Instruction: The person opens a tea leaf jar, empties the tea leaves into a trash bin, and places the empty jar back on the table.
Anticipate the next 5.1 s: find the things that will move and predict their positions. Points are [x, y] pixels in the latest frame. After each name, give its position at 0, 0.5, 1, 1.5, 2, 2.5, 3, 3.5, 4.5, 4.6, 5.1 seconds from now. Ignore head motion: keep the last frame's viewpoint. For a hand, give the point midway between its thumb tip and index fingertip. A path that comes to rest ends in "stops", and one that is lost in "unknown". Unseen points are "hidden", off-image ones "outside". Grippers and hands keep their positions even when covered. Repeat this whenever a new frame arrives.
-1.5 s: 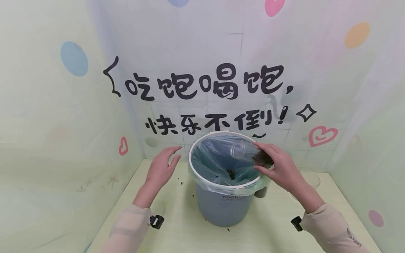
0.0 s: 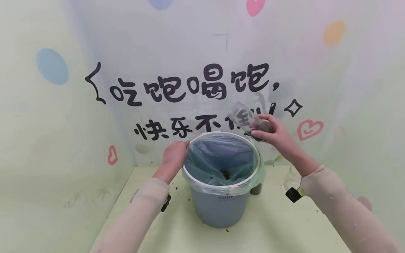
right hand: [247, 126] [254, 118] [251, 107] [252, 108] [253, 110] [252, 110] [251, 111] stops

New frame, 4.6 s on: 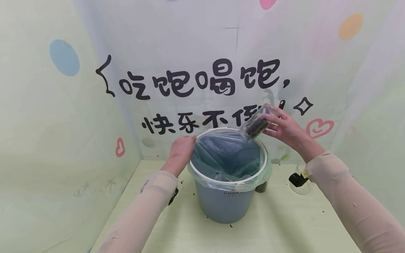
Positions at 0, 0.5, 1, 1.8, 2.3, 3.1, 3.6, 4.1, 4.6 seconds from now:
clear plastic tea jar: [258, 122] [257, 123] [257, 124] [256, 128] stops
right hand: [259, 109] [258, 109] [258, 111] [255, 113] [253, 117] [253, 118] [254, 122] [256, 123] [258, 123]

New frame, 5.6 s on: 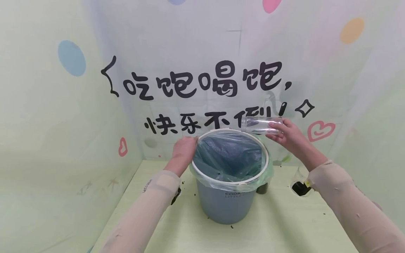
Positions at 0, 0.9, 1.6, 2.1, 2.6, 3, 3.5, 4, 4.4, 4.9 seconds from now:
clear plastic tea jar: [261, 126] [264, 122] [267, 121] [272, 121] [275, 121] [277, 121] [280, 123] [284, 125] [287, 126] [290, 130]
right hand: [265, 122] [267, 123] [270, 123] [272, 123] [276, 122] [279, 122] [281, 123] [284, 125] [287, 128] [291, 132]

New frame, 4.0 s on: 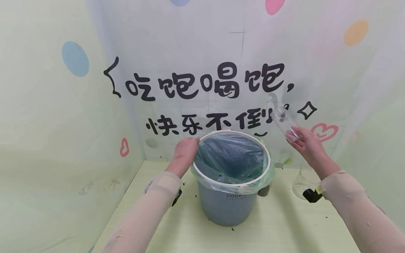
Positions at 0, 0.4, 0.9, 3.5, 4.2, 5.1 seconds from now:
clear plastic tea jar: [286, 126] [289, 128] [293, 132] hidden [319, 152] [321, 160]
right hand: [287, 127] [290, 130] [293, 134] unknown

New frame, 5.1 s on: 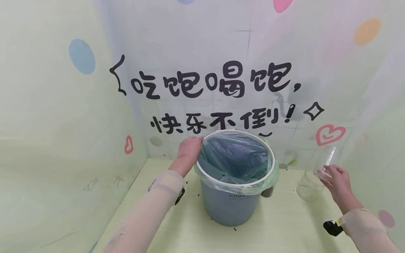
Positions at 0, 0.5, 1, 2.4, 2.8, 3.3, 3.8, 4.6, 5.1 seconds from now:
clear plastic tea jar: [327, 162] [333, 167] [346, 176] [340, 191] [332, 193] [324, 195] [320, 197] [317, 198] [317, 199]
right hand: [318, 165] [324, 169] [338, 172] [331, 188] [325, 193] [318, 195] [314, 196] [313, 197] [311, 198]

